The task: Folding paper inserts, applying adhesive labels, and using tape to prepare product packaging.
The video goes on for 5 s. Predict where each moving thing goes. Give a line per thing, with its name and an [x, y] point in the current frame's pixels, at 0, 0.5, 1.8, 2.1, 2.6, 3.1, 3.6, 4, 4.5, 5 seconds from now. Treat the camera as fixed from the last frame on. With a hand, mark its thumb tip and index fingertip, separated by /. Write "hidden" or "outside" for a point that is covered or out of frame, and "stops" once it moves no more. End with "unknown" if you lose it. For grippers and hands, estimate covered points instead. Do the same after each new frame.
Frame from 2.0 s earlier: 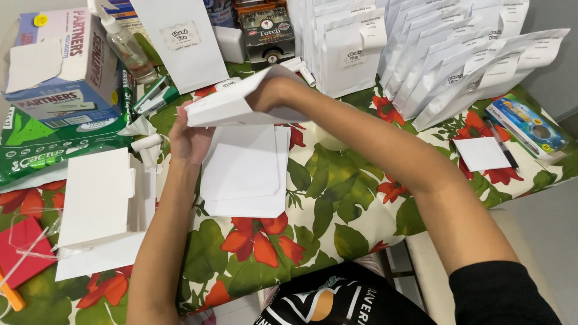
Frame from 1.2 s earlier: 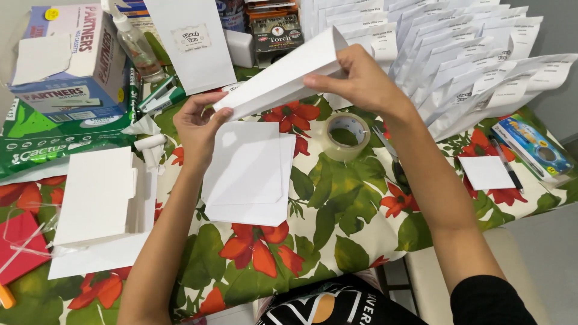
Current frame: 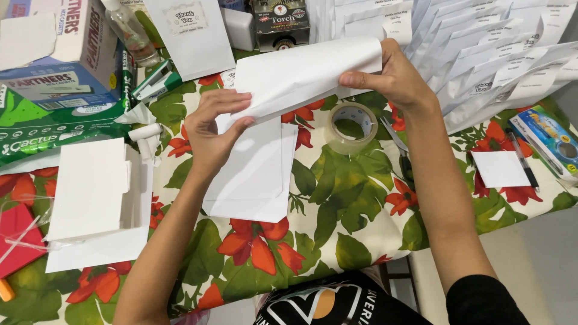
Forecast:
white paper bag with thank-you label: [305, 77] [299, 67] [266, 110] [265, 119] [273, 112] [268, 117] [284, 120] [284, 161] [282, 164] [291, 182]
left hand: [254, 116]/[247, 106] [246, 106]/[244, 107] [228, 102]/[225, 107] [228, 103]/[224, 107] [230, 99]/[225, 105] [227, 100]/[224, 104] [234, 114]/[221, 88] [254, 117]/[254, 111] [240, 117]/[239, 109] [268, 141]/[267, 134]
right hand: [340, 80]/[338, 72] [338, 74]/[340, 67] [278, 124]/[277, 88] [280, 122]/[277, 104] [306, 106]/[306, 100] [292, 109]/[295, 105] [327, 74]/[331, 78] [279, 147]/[286, 119] [294, 143]/[318, 140] [281, 159]/[297, 146]

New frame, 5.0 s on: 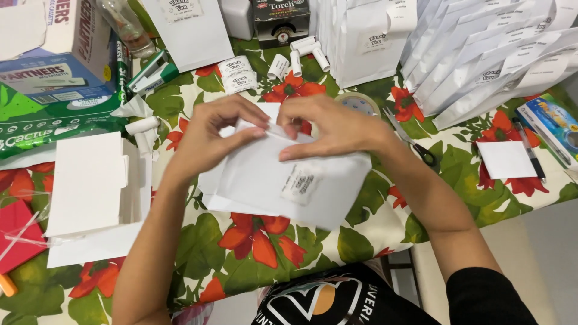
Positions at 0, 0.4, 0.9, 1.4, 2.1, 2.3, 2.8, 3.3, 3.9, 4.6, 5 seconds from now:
white paper bag with thank-you label: [291, 176] [278, 166] [285, 173] [262, 158] [231, 81] [239, 81] [284, 96] [275, 150] [253, 169] [215, 97] [202, 16]
left hand: [267, 133]/[266, 126] [238, 120]/[236, 112] [261, 137]/[255, 129] [233, 116]/[226, 118] [141, 58]/[148, 77] [157, 61]/[160, 85] [194, 119]/[177, 51] [248, 119]/[247, 116] [222, 122]/[217, 121] [190, 76]/[216, 71] [227, 94]/[213, 86]
right hand: [281, 152]/[297, 138] [297, 141]/[318, 139] [276, 145]/[291, 142] [284, 150]/[298, 155] [315, 117]/[302, 54] [318, 130]/[310, 75] [339, 49]/[351, 33] [302, 121]/[304, 87] [290, 157]/[321, 155] [204, 100]/[165, 50] [227, 37]/[231, 9]

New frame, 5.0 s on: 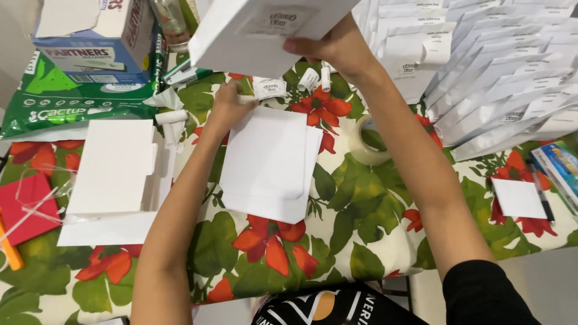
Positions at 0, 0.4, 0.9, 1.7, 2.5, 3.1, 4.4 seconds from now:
white paper bag with thank-you label: [266, 27] [294, 11] [219, 31] [232, 41] [233, 56] stops
stack of flat white envelopes: [269, 164] [269, 164] [272, 163] [267, 161] [275, 161] [288, 143] [286, 142]
left hand: [257, 100]/[244, 92] [286, 89]/[271, 69] [271, 117]/[257, 102] [244, 138]/[225, 128] [251, 148]/[237, 132] [291, 193]/[287, 157] [291, 190]/[288, 159]
right hand: [284, 49]/[291, 24] [305, 37]/[309, 19] [241, 53]/[243, 25] [256, 31]/[273, 4] [288, 219]/[278, 201] [320, 184]/[312, 180] [275, 80]/[284, 66]

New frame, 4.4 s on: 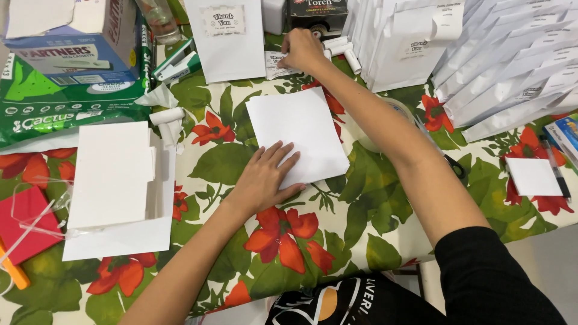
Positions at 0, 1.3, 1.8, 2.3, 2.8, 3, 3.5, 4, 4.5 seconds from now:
thank-you label: [280, 63] [302, 132] [297, 133] [298, 133] [302, 131] [301, 116] [319, 113] [305, 106] [298, 133]
left hand: [304, 186]/[298, 154] [301, 185]/[297, 163] [312, 194]/[298, 163] [302, 182]/[298, 163] [306, 180]/[300, 164] [317, 188]/[302, 155] [284, 141]/[256, 114] [300, 192]/[286, 142] [307, 187]/[291, 155]
right hand: [275, 68]/[285, 52] [305, 126]/[304, 121] [300, 130]/[301, 124] [300, 131]/[302, 124] [302, 125]/[304, 122] [302, 108]/[304, 107] [328, 107]/[330, 108] [311, 98]/[311, 97] [302, 126]/[302, 122]

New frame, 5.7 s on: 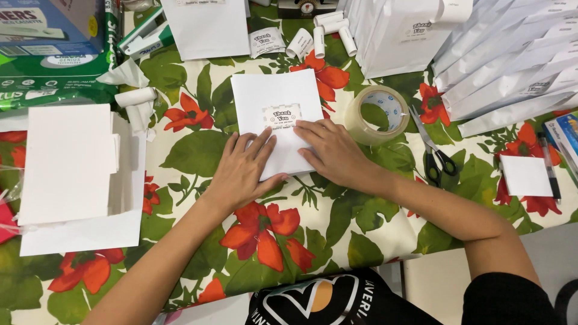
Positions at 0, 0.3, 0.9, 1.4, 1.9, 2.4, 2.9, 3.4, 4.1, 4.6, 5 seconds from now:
stack of flat white envelopes: [278, 125] [278, 125] [278, 125] [279, 125] [281, 124] [295, 132] stops
thank-you label: [282, 116] [281, 116] [280, 119] [281, 118] [285, 117] [301, 127] stops
roll of clear tape: [377, 115] [377, 115] [377, 115] [377, 115] [377, 115] [377, 115] [379, 112] [398, 149] [398, 190] [393, 195] [401, 205]
left hand: [286, 176]/[275, 139] [286, 176]/[275, 140] [287, 175]/[275, 136] [287, 175]/[275, 137] [288, 176]/[275, 137] [299, 162]/[298, 137] [337, 152]/[347, 133] [348, 138]/[368, 119] [399, 180]/[412, 161] [398, 178]/[399, 175] [412, 187]/[415, 181]
right hand: [302, 151]/[294, 132] [301, 149]/[292, 131] [301, 152]/[293, 133] [302, 152]/[294, 133] [304, 151]/[297, 131] [444, 111]/[422, 99] [391, 137]/[396, 125] [415, 148]/[394, 141] [393, 186]/[414, 178] [396, 193]/[395, 184] [394, 204]/[396, 187]

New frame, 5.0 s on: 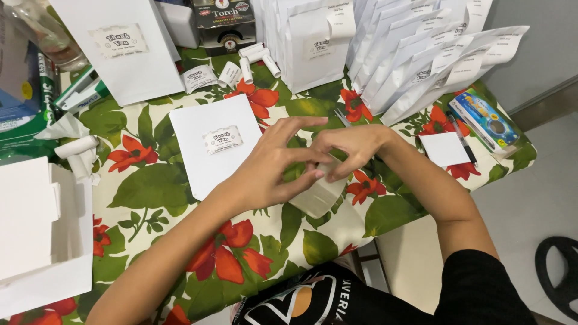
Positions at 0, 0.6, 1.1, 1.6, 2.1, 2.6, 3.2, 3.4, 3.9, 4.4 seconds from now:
roll of clear tape: [318, 188] [319, 191] [329, 167] [305, 143] [309, 137] [303, 137] [298, 145] [296, 145] [300, 144] [301, 143]
black-handled scissors: [343, 119] [343, 119] [343, 119] [343, 119] [343, 119] [343, 119] [343, 119] [343, 119] [343, 119] [369, 143]
left hand: [321, 170]/[325, 165] [325, 180]/[322, 181] [333, 142]/[328, 146] [302, 105]/[304, 108] [272, 96]/[275, 99] [287, 76]/[285, 80] [280, 77]/[280, 81] [277, 79]/[278, 82] [290, 76]/[290, 79] [298, 74]/[299, 76]
right hand: [319, 191]/[319, 176] [320, 175]/[314, 174] [372, 179]/[346, 161] [300, 186]/[306, 152] [324, 156]/[315, 154] [315, 146]/[306, 144] [309, 152]/[301, 151] [309, 153]/[300, 150] [315, 151]/[307, 147] [374, 160]/[375, 147]

